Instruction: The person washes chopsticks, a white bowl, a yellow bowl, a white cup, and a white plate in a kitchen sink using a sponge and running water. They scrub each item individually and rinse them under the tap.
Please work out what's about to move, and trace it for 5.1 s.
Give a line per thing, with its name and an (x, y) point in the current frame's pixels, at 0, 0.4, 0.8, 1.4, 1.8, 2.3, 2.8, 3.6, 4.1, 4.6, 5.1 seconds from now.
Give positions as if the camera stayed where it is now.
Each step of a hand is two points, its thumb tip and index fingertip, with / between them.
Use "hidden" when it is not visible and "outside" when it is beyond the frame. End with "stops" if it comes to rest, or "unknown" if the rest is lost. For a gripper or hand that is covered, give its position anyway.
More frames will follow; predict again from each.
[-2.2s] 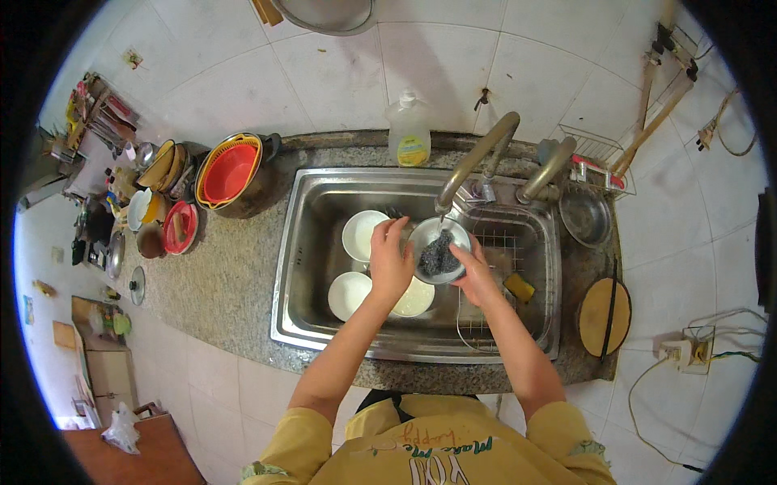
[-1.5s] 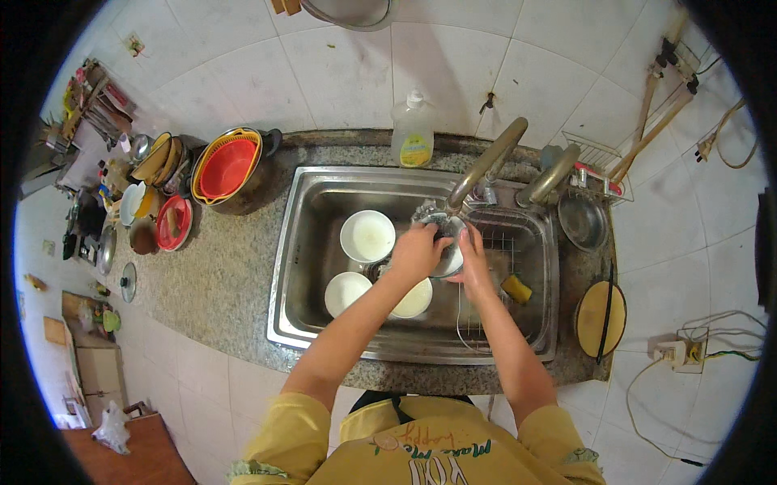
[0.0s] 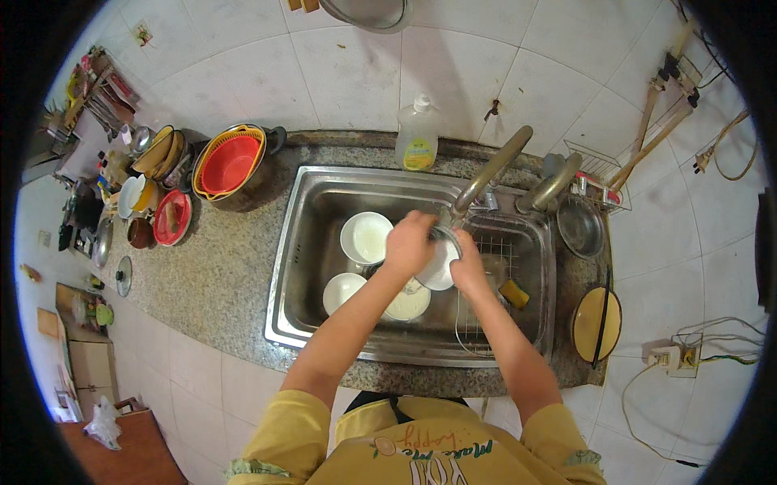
white bowl with green floral pattern: (437, 257) (432, 242) (436, 240) (428, 241) (424, 238) (443, 248) (461, 261) (449, 241) stops
steel wool scrubber: (433, 233) (430, 272) (427, 268) (422, 263) (423, 257) (424, 245) (424, 256) (425, 271) (427, 276) (430, 281) (403, 291)
left hand: (434, 238)/(429, 225) (436, 256)/(439, 260) (419, 246)/(428, 224) (410, 249)/(411, 234) (405, 254)/(397, 222) (432, 234)/(422, 215) (461, 237)/(462, 231) (410, 212)/(433, 220) (441, 230)/(435, 211) (450, 247)/(429, 223) (410, 262)/(402, 251)
right hand: (453, 258)/(452, 226) (448, 254)/(457, 222) (448, 250)/(450, 226) (441, 252)/(440, 240) (460, 236)/(446, 230) (463, 234)/(453, 247) (474, 231)/(466, 250) (486, 217)/(472, 217) (476, 216)/(464, 231) (481, 216)/(467, 223) (469, 216)/(457, 220)

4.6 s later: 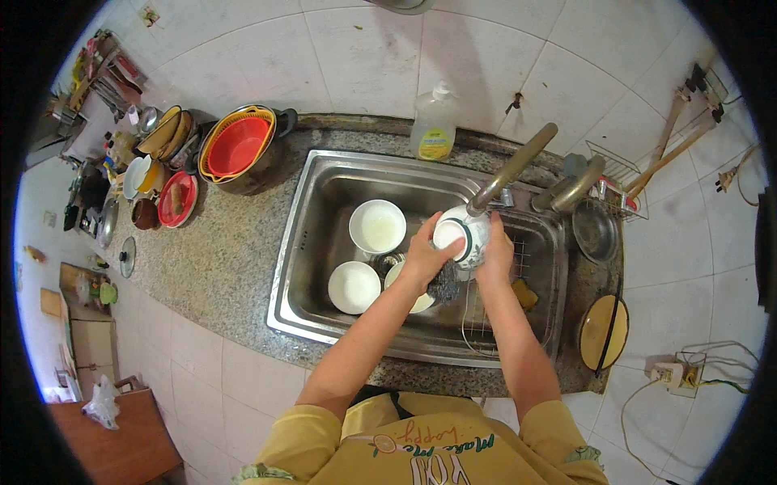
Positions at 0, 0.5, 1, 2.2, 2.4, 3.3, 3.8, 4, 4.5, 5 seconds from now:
white bowl with green floral pattern: (461, 236) (458, 235) (462, 220) (458, 225) (456, 218) (438, 240) (437, 234) (438, 238) stops
steel wool scrubber: (443, 283) (419, 292) stops
left hand: (462, 242)/(442, 215) (420, 254)/(412, 242) (448, 203)/(442, 201) (432, 231)/(445, 221) (446, 241)/(450, 225) (429, 252)/(434, 242) (401, 235)/(416, 223) (411, 238)/(427, 226) (420, 235)/(436, 225) (420, 234)/(434, 224)
right hand: (497, 212)/(481, 219) (484, 211)/(471, 215) (472, 231)/(467, 231) (484, 214)/(471, 205) (475, 220)/(464, 208) (442, 210)/(444, 200) (477, 231)/(462, 218) (472, 245)/(457, 223) stops

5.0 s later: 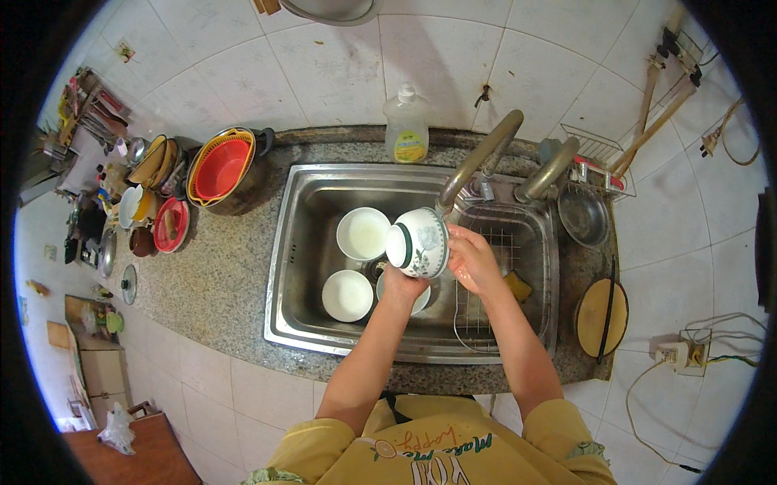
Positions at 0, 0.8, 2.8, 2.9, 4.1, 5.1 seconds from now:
white bowl with green floral pattern: (418, 242) (437, 224) (427, 238) (430, 238) (426, 245) (426, 256)
left hand: (404, 237)/(416, 226) (415, 243)/(422, 228) (411, 245)/(416, 254) (411, 244)/(417, 252) (422, 275)/(427, 269) (433, 243)/(434, 233)
right hand: (450, 241)/(435, 224) (477, 208)/(458, 211) (433, 213)/(432, 223) (439, 210)/(432, 220) (441, 224)/(432, 228) (438, 233)/(436, 235)

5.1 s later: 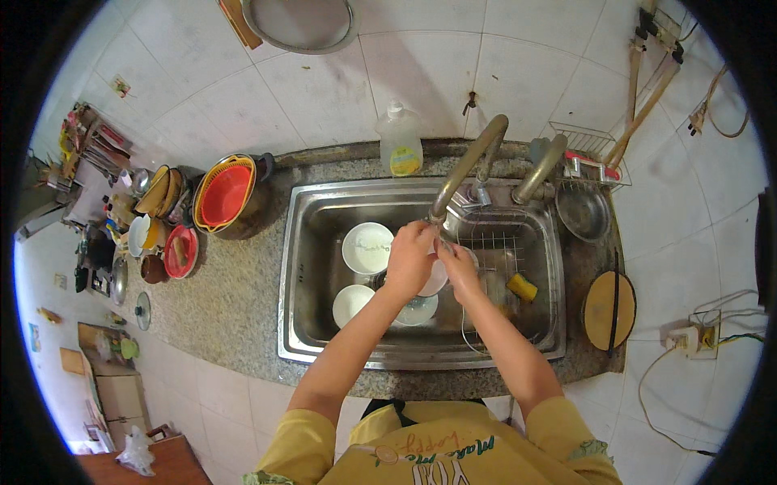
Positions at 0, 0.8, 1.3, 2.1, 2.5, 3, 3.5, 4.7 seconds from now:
white bowl with green floral pattern: (429, 267) (432, 245) (418, 256) (435, 233) (435, 249) (446, 254) (450, 232) (434, 252)
left hand: (434, 253)/(433, 243) (423, 263)/(423, 259) (428, 249)/(433, 236) (420, 248)/(417, 237) (434, 273)/(421, 227) (429, 231)/(434, 223) (418, 231)/(419, 218) (423, 233)/(415, 229)
right hand: (438, 243)/(437, 245) (443, 248)/(441, 246) (433, 256)/(433, 246) (452, 246)/(451, 238) (442, 238)/(440, 230) (445, 232)/(445, 229) (454, 224)/(451, 239) (457, 247)/(456, 250)

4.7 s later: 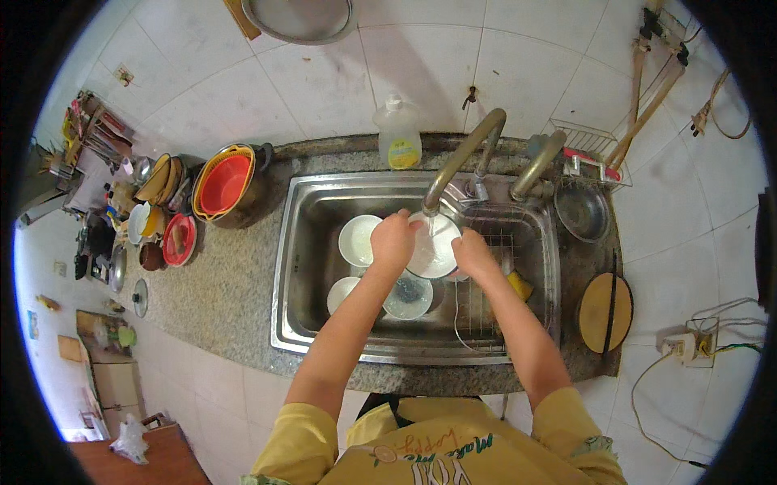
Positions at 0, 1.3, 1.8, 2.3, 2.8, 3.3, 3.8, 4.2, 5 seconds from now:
white bowl with green floral pattern: (431, 245) (426, 238) (426, 251) (448, 220) (435, 236) (446, 236) (431, 240) (441, 230) (304, 263)
left hand: (420, 225)/(412, 221) (410, 233)/(405, 233) (425, 237)/(433, 223) (434, 238)/(432, 221) (420, 232)/(432, 215) (437, 255)/(428, 232) (425, 251)/(429, 224) (432, 249)/(425, 221) (285, 273)/(287, 261)
right hand: (454, 241)/(453, 244) (450, 240)/(452, 231) (442, 244)/(444, 237) (450, 232)/(444, 230) (446, 242)/(447, 221) (444, 252)/(437, 253) (446, 241)/(439, 224) (454, 230)/(450, 235) (401, 313)/(407, 293)

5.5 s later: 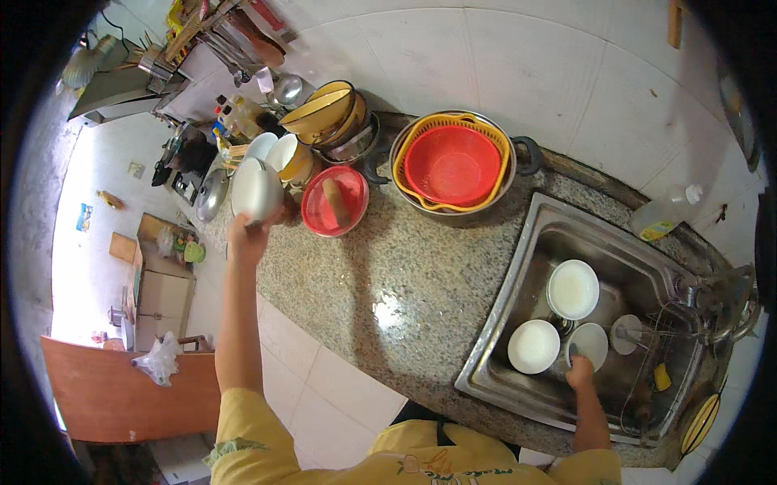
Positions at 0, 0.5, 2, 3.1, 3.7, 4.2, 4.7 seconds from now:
white bowl with green floral pattern: (255, 192) (266, 156) hidden hidden hidden hidden hidden
steel wool scrubber: hidden hidden hidden (636, 304) (645, 338) (642, 348) (631, 343)
large plain white bowl: (586, 347) (601, 349) (643, 337) (645, 342) (649, 346) stops
left hand: (251, 216)/(258, 202) (271, 167)/(268, 163) (645, 337)/(628, 317) (651, 338)/(649, 317) (651, 370)/(660, 353) (654, 367)/(648, 362) (653, 366)/(637, 354)
right hand: (566, 369)/(571, 361) (608, 353)/(609, 351) (642, 340)/(639, 332) (668, 346)/(666, 326) (679, 343)/(667, 329) (682, 339)/(671, 325) (679, 338)/(673, 322)

